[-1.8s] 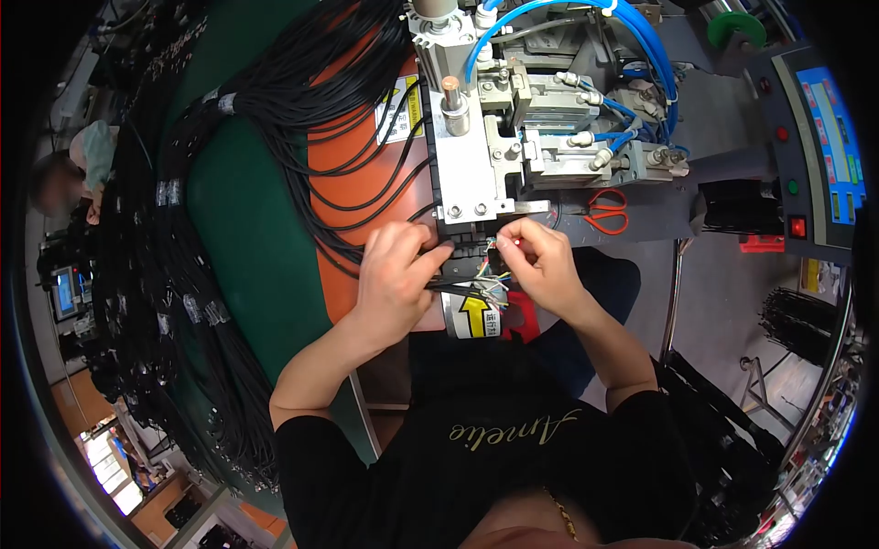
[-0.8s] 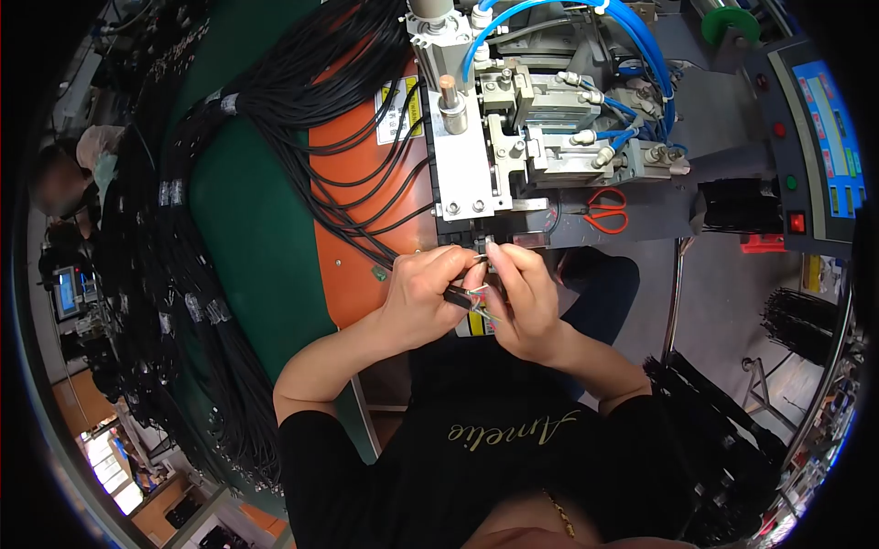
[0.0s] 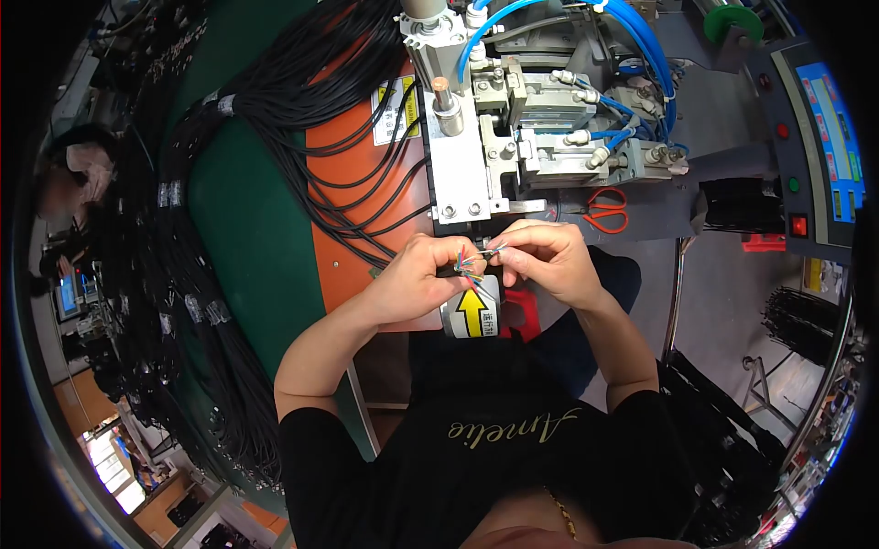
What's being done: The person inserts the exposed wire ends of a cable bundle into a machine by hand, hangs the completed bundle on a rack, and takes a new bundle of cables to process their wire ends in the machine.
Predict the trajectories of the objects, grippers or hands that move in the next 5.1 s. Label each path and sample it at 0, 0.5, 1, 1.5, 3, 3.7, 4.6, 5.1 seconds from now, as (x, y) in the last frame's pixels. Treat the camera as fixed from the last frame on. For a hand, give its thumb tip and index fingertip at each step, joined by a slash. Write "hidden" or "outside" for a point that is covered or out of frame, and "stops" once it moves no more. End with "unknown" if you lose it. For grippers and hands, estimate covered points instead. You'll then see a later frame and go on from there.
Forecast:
taped bundle of black cables with metal connectors: (253, 102) (252, 102) (252, 104) (254, 103) (253, 103) (252, 103) (253, 100) (233, 125)
left hand: (478, 273)/(472, 279) (476, 291)/(468, 279) (456, 271)/(475, 242) (452, 278)/(479, 239) (458, 276)/(483, 243) (459, 279)/(484, 244) (436, 253)/(429, 239) (447, 291)/(452, 279)
right hand: (504, 254)/(489, 249) (501, 265)/(498, 259) (501, 250)/(507, 247) (500, 245)/(502, 241) (504, 248)/(502, 236) (501, 247)/(501, 234) (482, 299)/(474, 270) (472, 296)/(463, 282)

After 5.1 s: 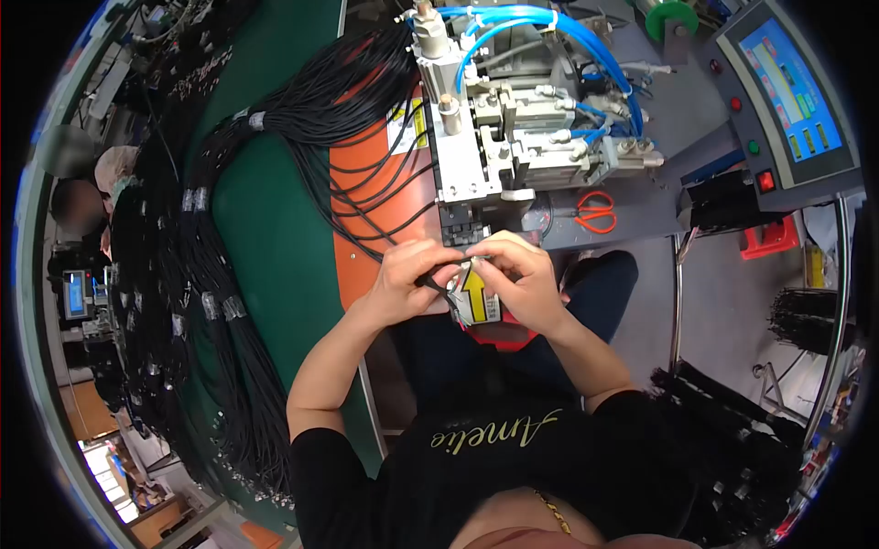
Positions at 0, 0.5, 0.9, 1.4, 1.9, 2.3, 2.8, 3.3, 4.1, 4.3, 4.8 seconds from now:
left hand: (453, 271)/(458, 257) (472, 263)/(472, 253) (463, 258)/(460, 262) (468, 252)/(469, 256) (471, 255)/(467, 265) (460, 263)/(473, 231) (460, 255)/(477, 224) (468, 254)/(486, 227) (451, 256)/(469, 230) (416, 257)/(432, 234) (461, 262)/(460, 240)
right hand: (475, 269)/(467, 256) (480, 259)/(475, 238) (481, 264)/(466, 232) (487, 241)/(473, 232) (488, 241)/(476, 234) (495, 233)/(501, 232) (495, 233)/(498, 228) (497, 230)/(498, 222) (500, 227)/(500, 228) (498, 231)/(501, 231) (496, 257)/(485, 241)

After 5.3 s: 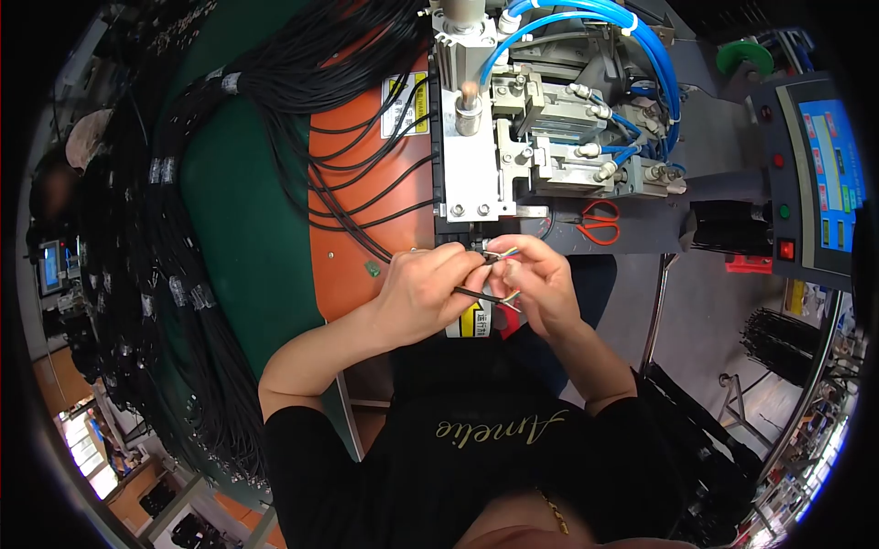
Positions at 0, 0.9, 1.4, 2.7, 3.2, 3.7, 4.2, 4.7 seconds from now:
left hand: (478, 277)/(480, 263) (476, 264)/(474, 256) (474, 271)/(470, 264) (469, 271)/(475, 252) (457, 272)/(479, 242) (453, 276)/(485, 246) (466, 276)/(486, 244) (416, 263)/(438, 237)
right hand: (502, 267)/(490, 247) (501, 253)/(486, 244) (496, 250)/(486, 248) (502, 254)/(506, 253) (499, 248)/(501, 246) (499, 253)/(500, 249) (499, 252)/(501, 245) (499, 244)/(503, 241)

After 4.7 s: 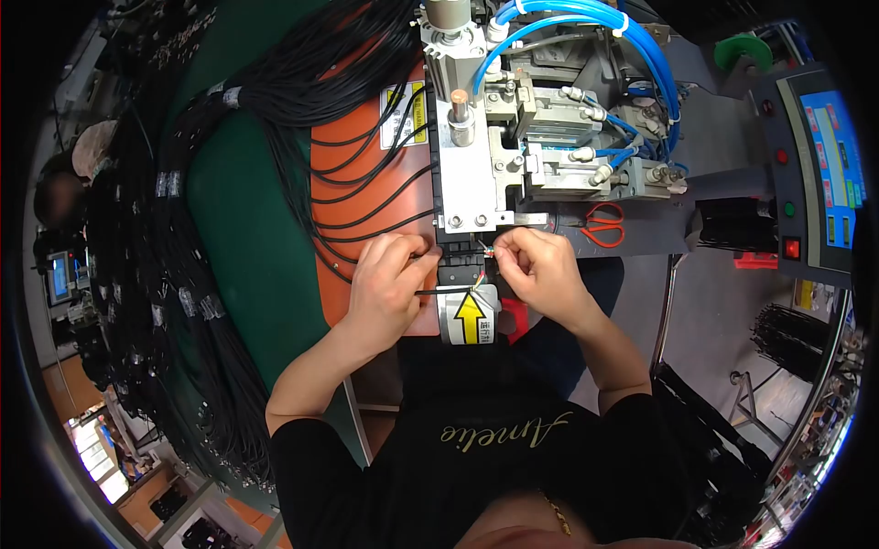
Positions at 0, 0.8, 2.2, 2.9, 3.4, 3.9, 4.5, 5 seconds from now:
left hand: (418, 272)/(438, 247) (485, 280)/(487, 270) (481, 270)/(481, 270) (476, 268)/(480, 258) (479, 273)/(482, 274) (469, 271)/(479, 254) (462, 279)/(487, 251) (473, 283)/(480, 257)
right hand: (500, 252)/(504, 248) (490, 271)/(494, 252) (504, 259)/(492, 251) stops

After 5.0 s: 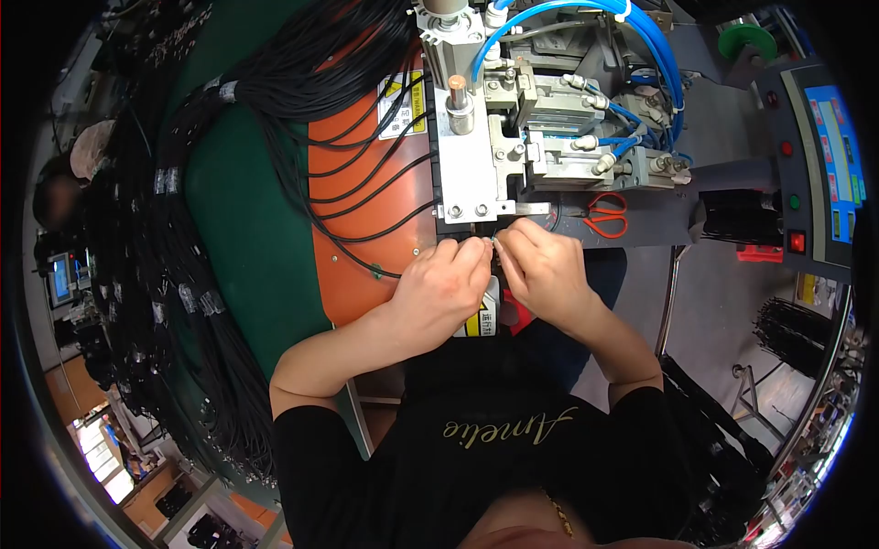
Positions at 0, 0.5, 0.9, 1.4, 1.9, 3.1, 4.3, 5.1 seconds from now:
taped bundle of black cables with metal connectors: (253, 91) (254, 90) (253, 91) (248, 80) (241, 81) (220, 81) (214, 87) (252, 89)
left hand: (474, 275)/(481, 248) (470, 280)/(479, 254) (453, 275)/(469, 249) (402, 214)/(408, 184) outside outside outside (260, 187)/(255, 181)
right hand: (502, 249)/(502, 243) (505, 242)/(505, 234) (500, 246)/(506, 243) (456, 308)/(463, 295) (409, 319)/(409, 308) (419, 315)/(413, 302) (407, 306)/(406, 298) (503, 324)/(502, 319)

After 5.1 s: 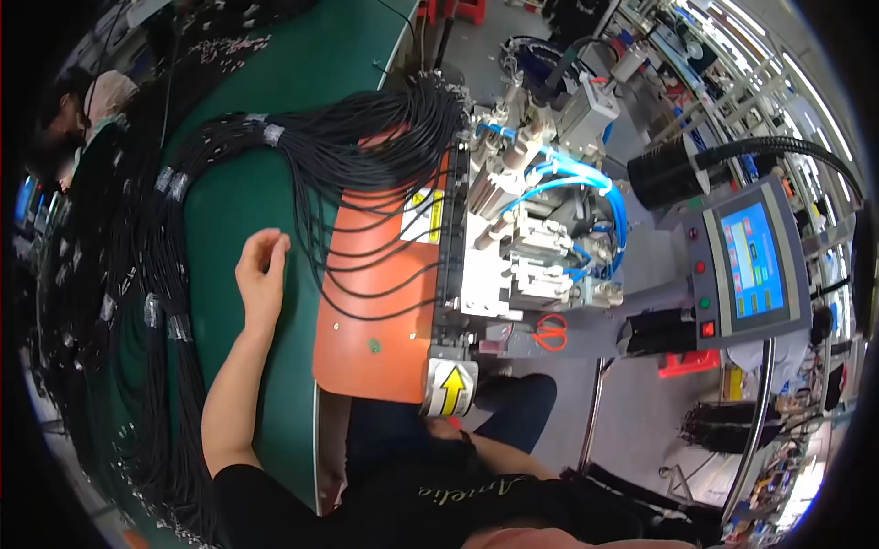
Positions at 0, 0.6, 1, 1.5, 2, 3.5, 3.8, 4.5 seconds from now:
taped bundle of black cables with stripped ends: (662, 331) (662, 331) (748, 333) (783, 421) hidden hidden (564, 152) (235, 100)
left hand: (283, 237)/(279, 230) (298, 253)/(298, 243) (293, 236)/(289, 225) (299, 281)/(295, 263) (710, 546)/(762, 478) unknown
right hand: (433, 431)/(432, 427) (454, 386)/(455, 391) (725, 329)/(731, 341) (799, 395)/(796, 391) unknown

